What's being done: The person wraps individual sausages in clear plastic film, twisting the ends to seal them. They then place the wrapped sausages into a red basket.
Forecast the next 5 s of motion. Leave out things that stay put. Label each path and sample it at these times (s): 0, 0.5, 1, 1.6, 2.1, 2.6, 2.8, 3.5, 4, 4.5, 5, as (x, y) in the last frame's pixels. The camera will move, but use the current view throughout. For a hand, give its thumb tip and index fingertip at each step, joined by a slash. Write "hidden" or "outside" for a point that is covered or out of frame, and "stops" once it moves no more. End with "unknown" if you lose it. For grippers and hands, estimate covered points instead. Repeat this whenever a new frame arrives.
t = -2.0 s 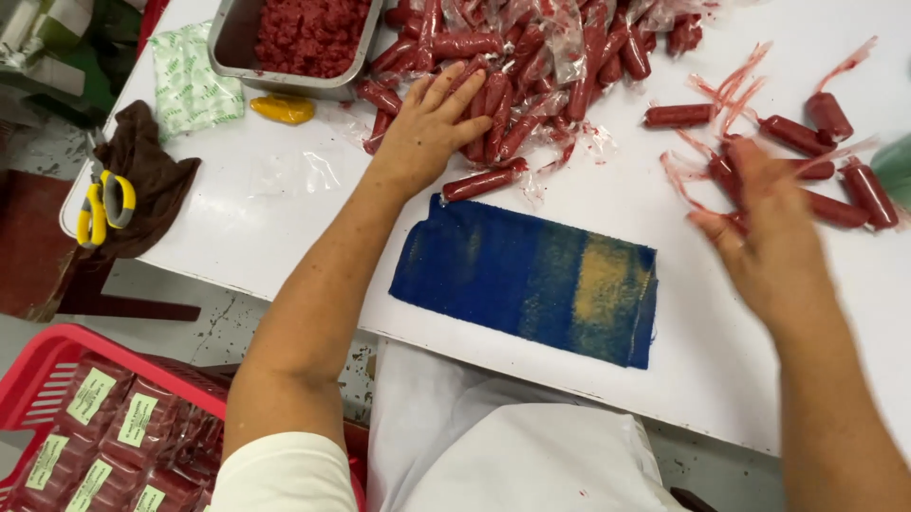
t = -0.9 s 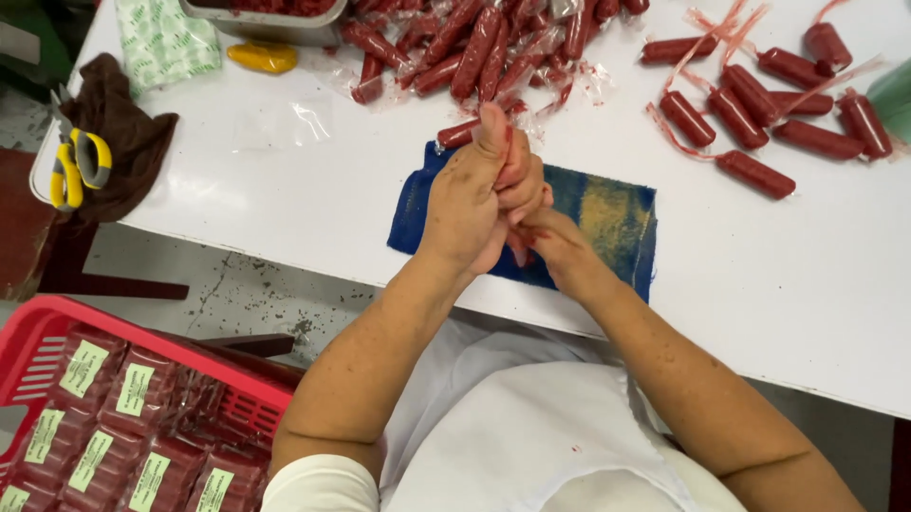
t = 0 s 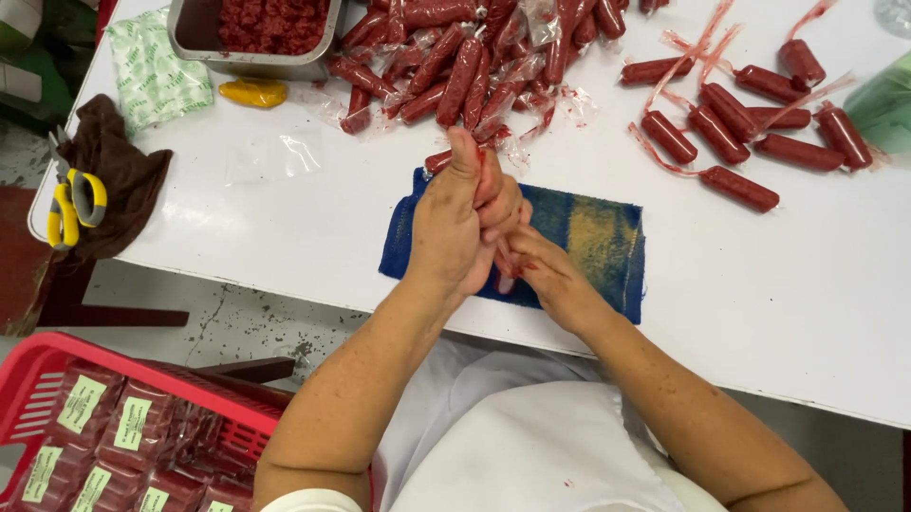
red sausage in clear film (first): (507, 270) (489, 231) (482, 253) (484, 261) (441, 253) (372, 218) (298, 237) (409, 236) (512, 271) (501, 329) (487, 232)
left hand: (453, 132)/(477, 202) (511, 236)/(496, 209) (506, 259)/(505, 252) (480, 273)/(479, 243) (446, 259)/(453, 197) (367, 213)/(382, 182) (313, 228)/(329, 230) (400, 231)/(410, 228) (473, 350)/(483, 356) (525, 304)/(530, 326) (511, 265)/(510, 281)
right hand: (508, 258)/(496, 264) (550, 218)/(553, 172) (558, 286)/(551, 266) (506, 255)/(510, 264) (459, 212)/(474, 239) (400, 143)/(412, 151) outside (431, 252)/(426, 252) (484, 336)/(490, 342) (534, 289)/(532, 287) (517, 255)/(515, 254)

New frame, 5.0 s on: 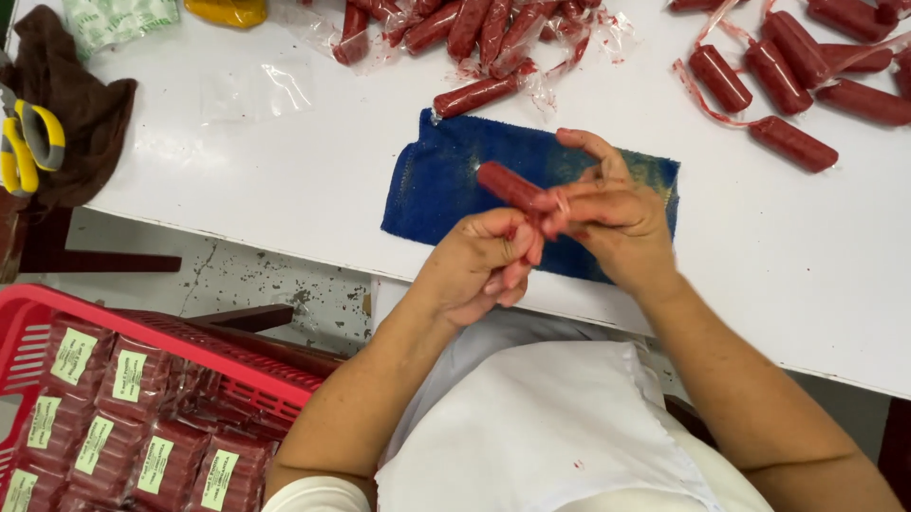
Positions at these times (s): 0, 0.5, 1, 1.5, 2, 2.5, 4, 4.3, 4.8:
red sausage in clear film (first): (512, 189) (547, 233) (544, 224) (559, 207) (575, 209) (570, 203) (549, 221) (554, 205) (657, 141)
left hand: (537, 227)/(535, 247) (537, 244)/(511, 217) (579, 255)/(556, 202) (546, 213)/(535, 208) outside (566, 208)/(540, 168) (577, 237)/(551, 212) (556, 231)/(541, 194) (575, 219)/(578, 233)
right hand: (548, 218)/(544, 216) (582, 235)/(545, 251) (599, 207)/(547, 227) (608, 187)/(559, 189) (618, 182)/(577, 173) (612, 186)/(585, 165) (600, 239)/(553, 217) (555, 224)/(561, 186) (557, 229)/(541, 208)

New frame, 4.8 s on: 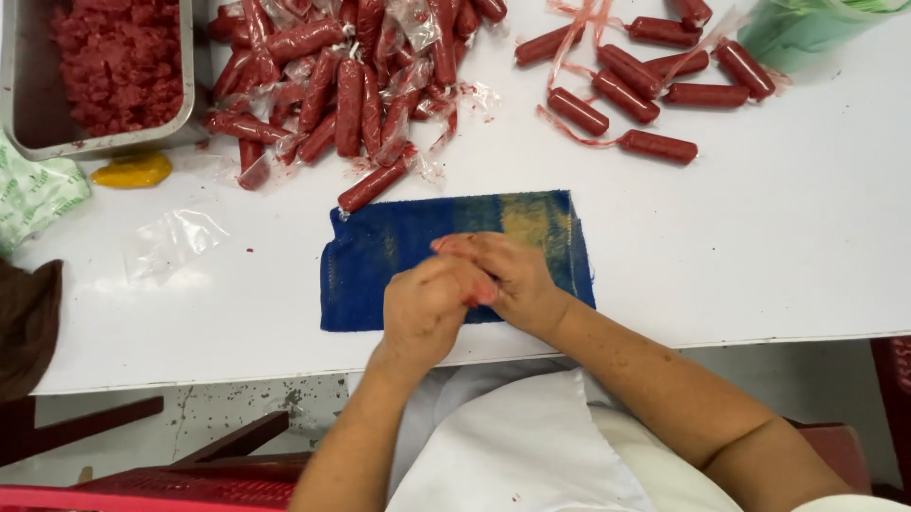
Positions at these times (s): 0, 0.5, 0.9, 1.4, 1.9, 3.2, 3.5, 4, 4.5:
red sausage in clear film (first): (543, 179) (613, 96) (597, 95) stops
red sausage in clear film (second): (373, 185) (380, 176) (428, 241) (411, 303) (404, 311) (200, 317) (153, 224) (390, 280) (508, 396)
left hand: (476, 282)/(484, 292) (389, 191)/(357, 166) (430, 257)/(426, 216) (410, 292)/(427, 276) (418, 317)/(426, 278) (220, 302)/(251, 299) (144, 210)/(148, 202) (250, 374)/(291, 366) (454, 392)/(460, 393)
right hand: (461, 297)/(451, 276) (576, 126)/(588, 56) (442, 185)/(427, 149) (478, 278)/(429, 257) (436, 267)/(433, 282) (72, 34)/outside (176, 220)/(160, 223) (400, 294)/(417, 279) (510, 407)/(505, 421)

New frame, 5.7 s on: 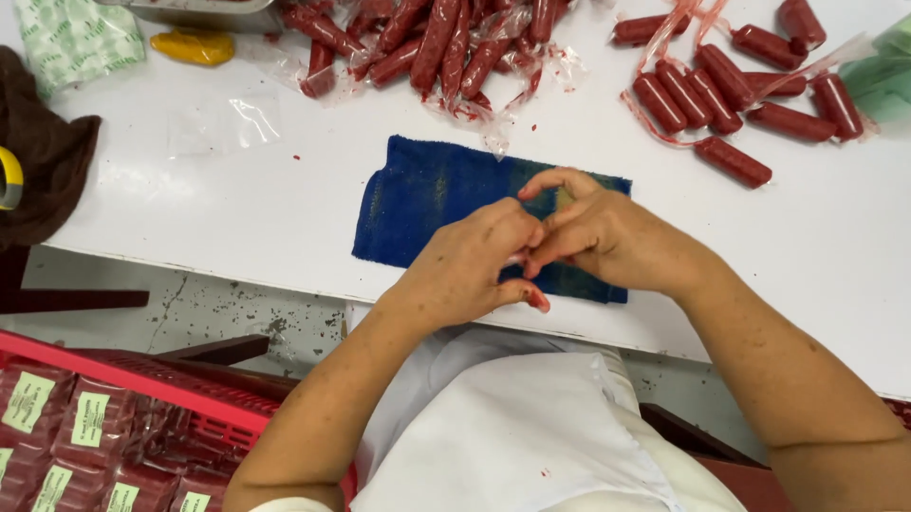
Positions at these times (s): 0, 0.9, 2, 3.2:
red sausage in clear film (second): (532, 265) (523, 262) (604, 117) (604, 117)
red sausage in clear film (third): (434, 44) (434, 44) (486, 225) (379, 195)
left hand: (551, 297)/(533, 241) (501, 178)/(499, 182) (492, 246)/(488, 211) (383, 204)/(388, 155)
right hand: (549, 257)/(522, 268) (507, 227)/(497, 252) (515, 170)/(509, 150) (384, 169)/(385, 168)

